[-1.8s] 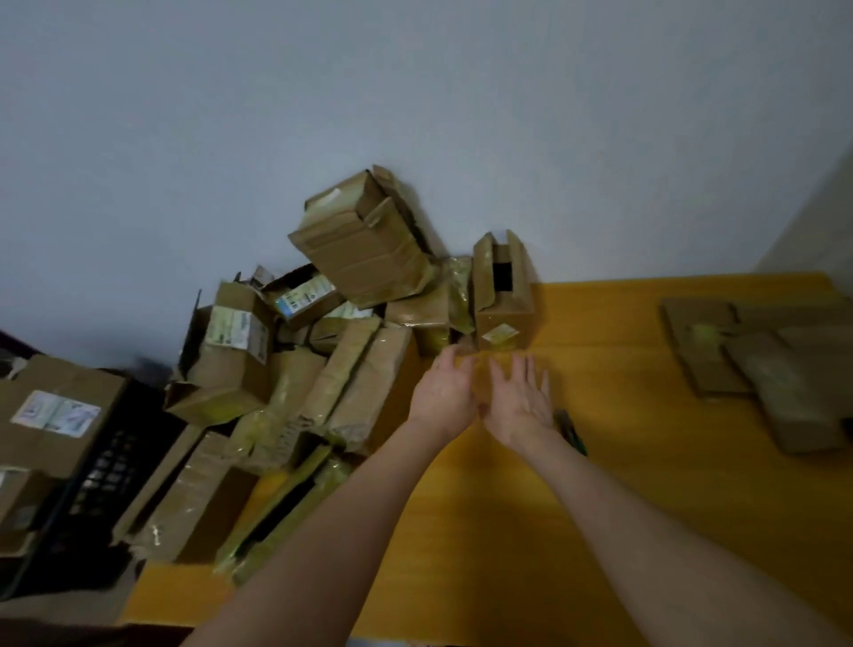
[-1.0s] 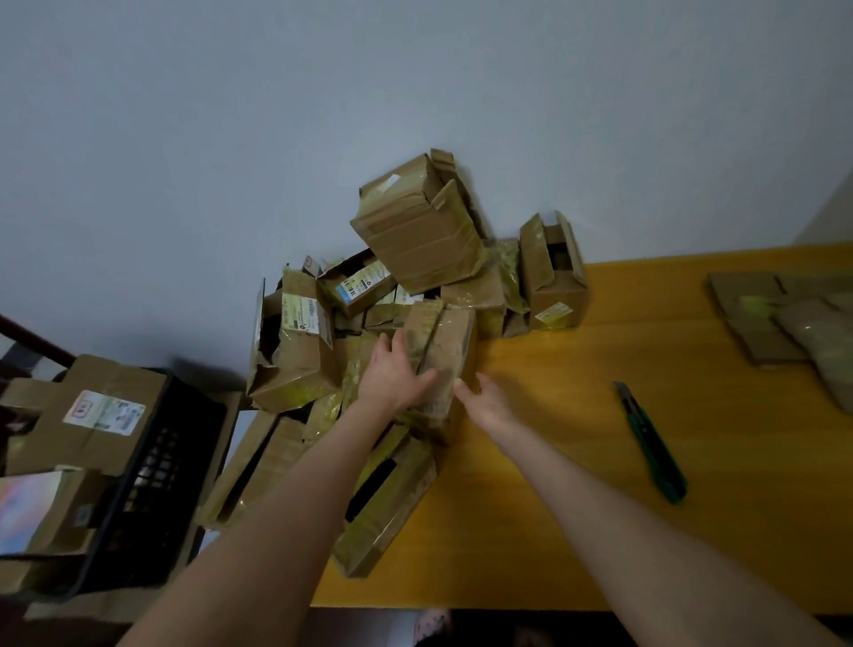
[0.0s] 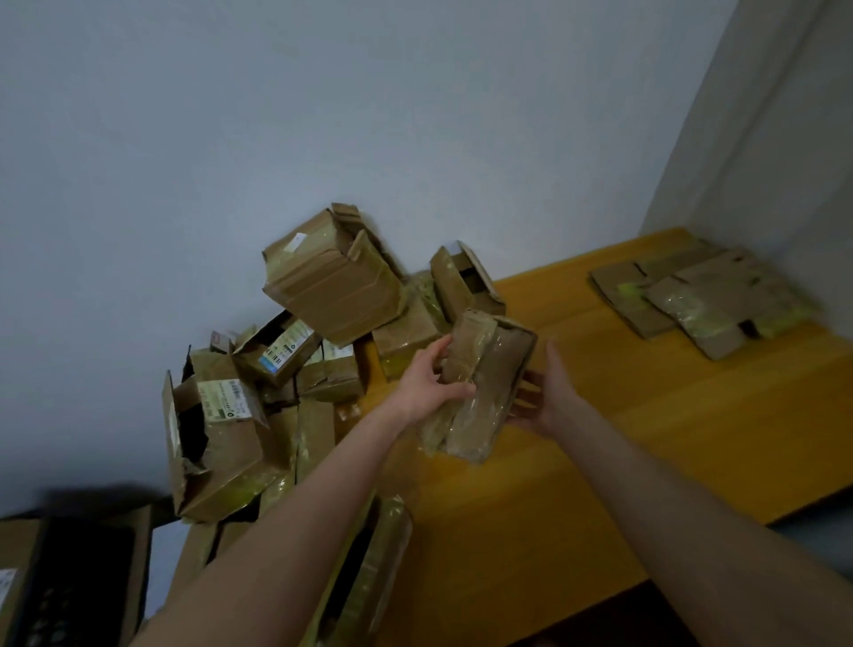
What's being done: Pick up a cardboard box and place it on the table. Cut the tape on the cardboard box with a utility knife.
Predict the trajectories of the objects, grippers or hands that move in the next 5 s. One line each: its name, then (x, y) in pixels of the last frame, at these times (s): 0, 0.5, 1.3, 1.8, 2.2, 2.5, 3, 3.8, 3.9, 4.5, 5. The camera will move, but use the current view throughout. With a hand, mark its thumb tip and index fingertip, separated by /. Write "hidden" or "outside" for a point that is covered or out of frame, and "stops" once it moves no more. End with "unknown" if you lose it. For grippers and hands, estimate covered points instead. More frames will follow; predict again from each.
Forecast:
taped cardboard box with white shipping label and red sticker: (478, 384) (482, 358) (465, 392) (456, 400) (447, 406) (436, 399) (430, 404) (428, 409) (429, 409) (431, 410) (459, 410)
green and black utility knife: (591, 421) (591, 421) (591, 421) (598, 425) (550, 427) (529, 433) (536, 421) (543, 432) (546, 439) (572, 433) (511, 385)
left hand: (480, 388)/(453, 335) (461, 315)/(431, 323) (453, 386)/(432, 350) (448, 433)/(435, 351) (462, 428)/(435, 358) (448, 435)/(436, 350) (440, 435)/(427, 355) (443, 442)/(432, 363) (443, 443)/(431, 362) (443, 437)/(429, 360) (478, 399)/(431, 364)
right hand: (541, 336)/(506, 372) (516, 360)/(510, 359) (484, 412)/(495, 393) (566, 431)/(581, 399) (554, 444)/(558, 425) (518, 433)/(524, 435) (517, 410)/(515, 384) (525, 424)/(518, 411) (527, 431)/(518, 414) (550, 423)/(547, 416) (501, 366)/(497, 376)

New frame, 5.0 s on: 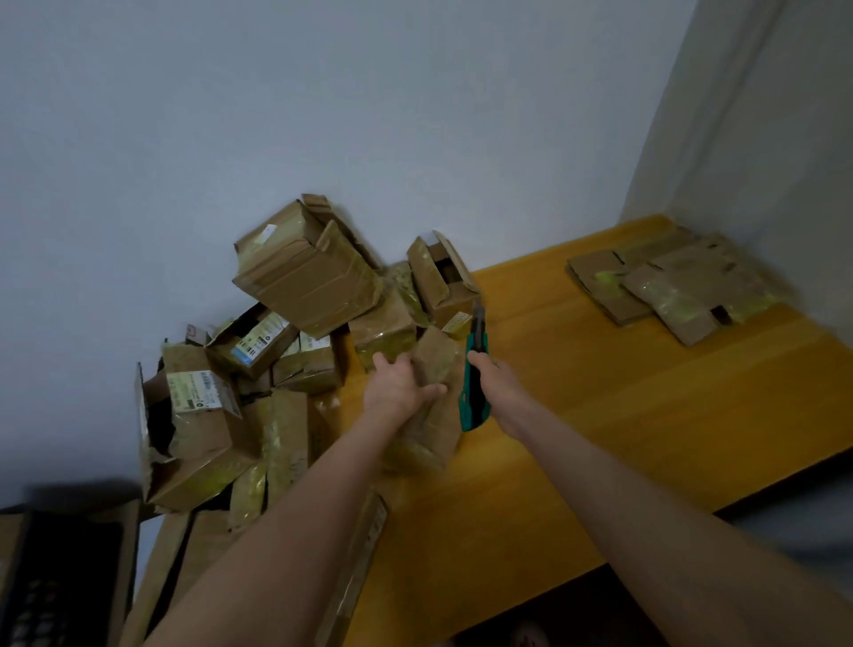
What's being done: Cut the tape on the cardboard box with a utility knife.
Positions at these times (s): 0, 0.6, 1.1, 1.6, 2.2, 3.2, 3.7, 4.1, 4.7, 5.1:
taped cardboard box with white shipping label and red sticker: (426, 398) (412, 391) (409, 409) (421, 431) (416, 394) (414, 396) (405, 393) (406, 377) (410, 372) (398, 375)
green and black utility knife: (475, 371) (445, 364) (441, 381) (458, 394) (449, 357) (451, 396) (455, 433) (487, 430) (497, 411) (510, 378)
left hand: (445, 386)/(401, 353) (392, 357)/(356, 349) (385, 356)/(363, 344) (381, 362)/(377, 366) (400, 338)/(384, 323) (392, 338)/(387, 342) (374, 338)/(372, 340) (344, 349)/(341, 353) (344, 363)/(344, 371) (336, 368)/(328, 376)
right hand: (466, 353)/(465, 363) (440, 348)/(442, 358) (430, 372)/(439, 384) (445, 385)/(455, 388) (442, 352)/(446, 362) (458, 389)/(438, 347) (454, 420)/(456, 421) (460, 417)/(466, 404) (469, 401)/(474, 383) (501, 376)/(497, 361)

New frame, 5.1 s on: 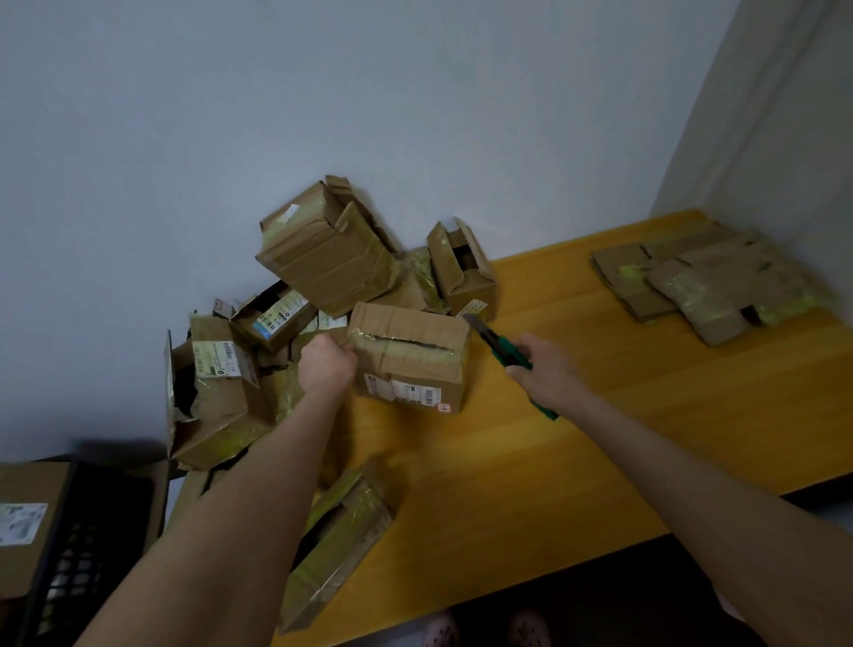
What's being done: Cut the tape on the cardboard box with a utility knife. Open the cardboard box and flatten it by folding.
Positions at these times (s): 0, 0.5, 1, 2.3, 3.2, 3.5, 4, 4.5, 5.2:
taped cardboard box with white shipping label and red sticker: (408, 356) (407, 352) (410, 372) (414, 389) (428, 374) (433, 388) (439, 392) stops
green and black utility knife: (513, 364) (471, 362) (480, 323) (518, 393) (510, 402) (500, 410) (504, 421) stops
left hand: (348, 346)/(341, 353) (423, 376)/(401, 306) (431, 370)/(419, 357) (436, 408)/(420, 335) (450, 358)/(392, 334) (438, 378)/(396, 343) (439, 374)/(409, 363) (419, 363)/(408, 378) (405, 363)/(407, 374)
right hand: (509, 363)/(506, 348) (463, 354)/(463, 350) (479, 335)/(478, 320) (500, 392)/(490, 360) (504, 406)/(516, 387) (511, 429)/(511, 408) (456, 371)/(459, 389) stops

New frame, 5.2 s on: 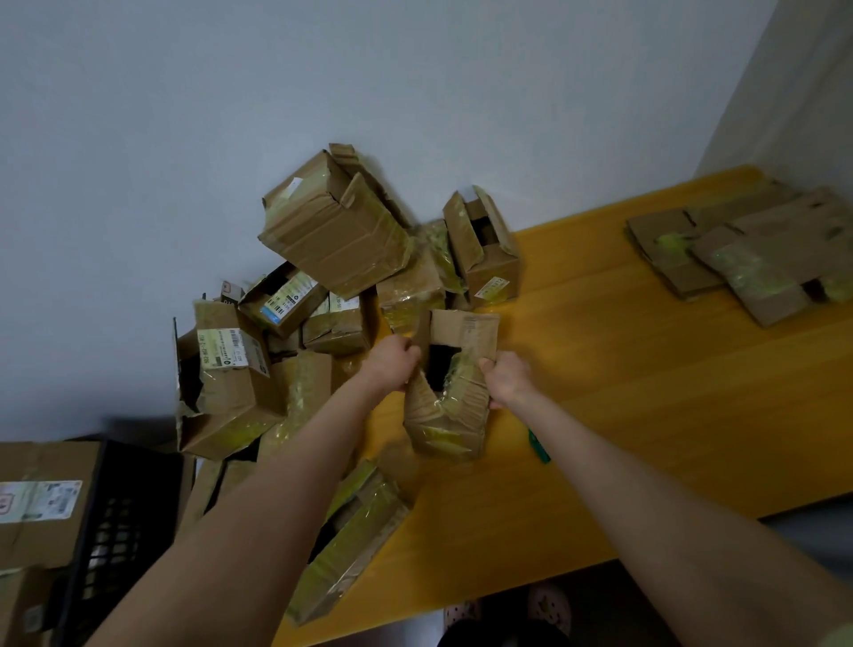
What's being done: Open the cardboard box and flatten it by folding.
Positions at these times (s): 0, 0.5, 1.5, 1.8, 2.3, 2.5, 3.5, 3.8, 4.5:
taped cardboard box with white shipping label and red sticker: (450, 384) (450, 384) (452, 385) (457, 380) (459, 354) (470, 362) (453, 328) (465, 322) (472, 325)
left hand: (420, 351)/(422, 362) (426, 377)/(425, 393) (419, 365)/(408, 364) (421, 350)/(420, 359) (408, 329)/(411, 349) (440, 320)/(427, 344) (399, 323)/(390, 321) (367, 301)/(392, 296) (397, 288)/(366, 286)
right hand: (482, 358)/(482, 371) (468, 375)/(476, 387) (479, 308)/(516, 310) (463, 366)/(517, 326) (523, 342)/(558, 284) (478, 339)/(522, 270) (532, 317)/(522, 327) (572, 302)/(547, 307) (525, 332)/(529, 321)

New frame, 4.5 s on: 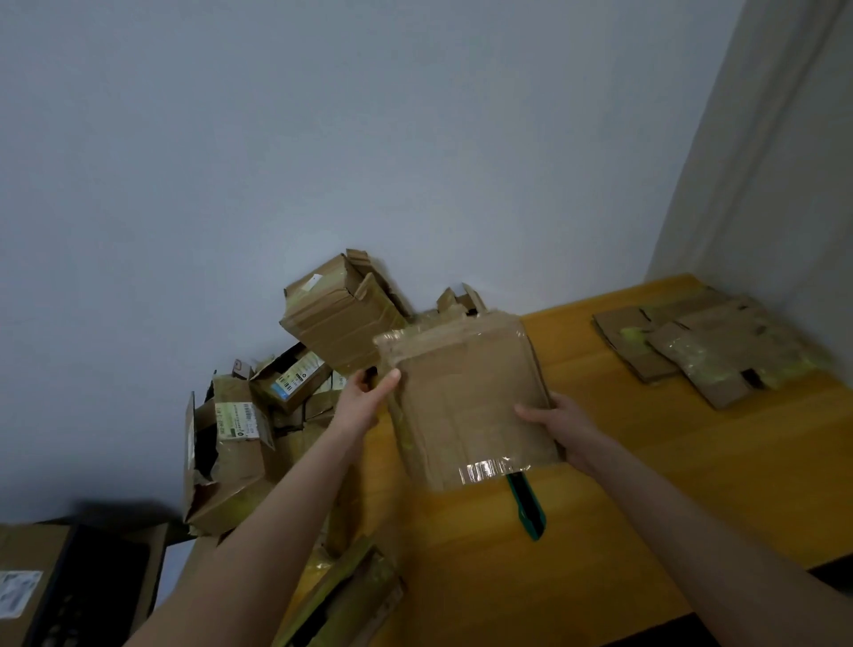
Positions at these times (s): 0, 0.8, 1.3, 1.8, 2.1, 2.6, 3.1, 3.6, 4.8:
taped cardboard box with white shipping label and red sticker: (467, 400) (470, 400) (453, 414) (477, 420) (481, 415) (462, 417) (454, 418) (456, 421) (447, 403)
left hand: (407, 367)/(374, 366) (418, 411)/(402, 389) (386, 369)/(393, 374) (431, 348)/(436, 354) (445, 337)/(449, 342) (404, 326)/(411, 331) (385, 353)/(359, 356) (419, 394)/(382, 363) (381, 318)/(410, 318)
right hand: (511, 407)/(515, 399) (536, 371)/(541, 369) (514, 405)/(505, 396) (484, 391)/(515, 382) (502, 388)/(537, 371) (521, 356)/(511, 341) (526, 350)/(518, 346) (527, 355)/(515, 350) (499, 430)/(491, 479)

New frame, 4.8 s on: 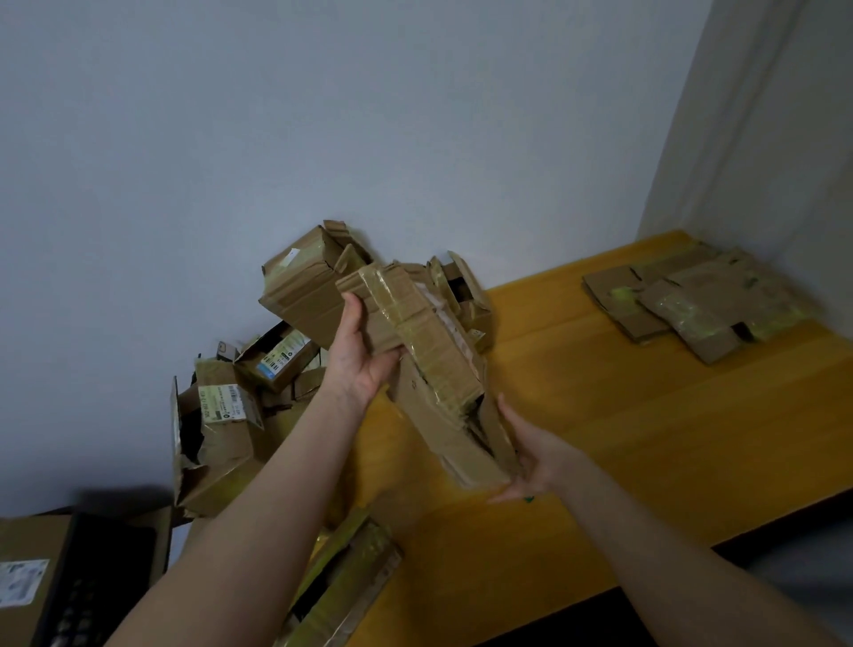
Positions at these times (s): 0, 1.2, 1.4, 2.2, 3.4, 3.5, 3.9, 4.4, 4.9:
taped cardboard box with white shipping label and red sticker: (433, 374) (542, 393) (573, 405) (554, 433) (518, 445) stops
left hand: (359, 289)/(391, 288) (483, 415)/(471, 393) (536, 433)/(518, 413) (480, 438)/(465, 433) (505, 453)/(479, 426) (505, 453)/(479, 428) (502, 424)/(473, 394) (504, 418)/(483, 390) (520, 461)/(495, 431)
right hand: (488, 398)/(483, 446) (594, 405)/(616, 394) (599, 402)/(608, 361) (526, 457)/(528, 414) (511, 441)/(514, 420) (511, 443)/(515, 423) (502, 421)/(504, 382) (500, 416)/(501, 382) (534, 452)/(540, 415)

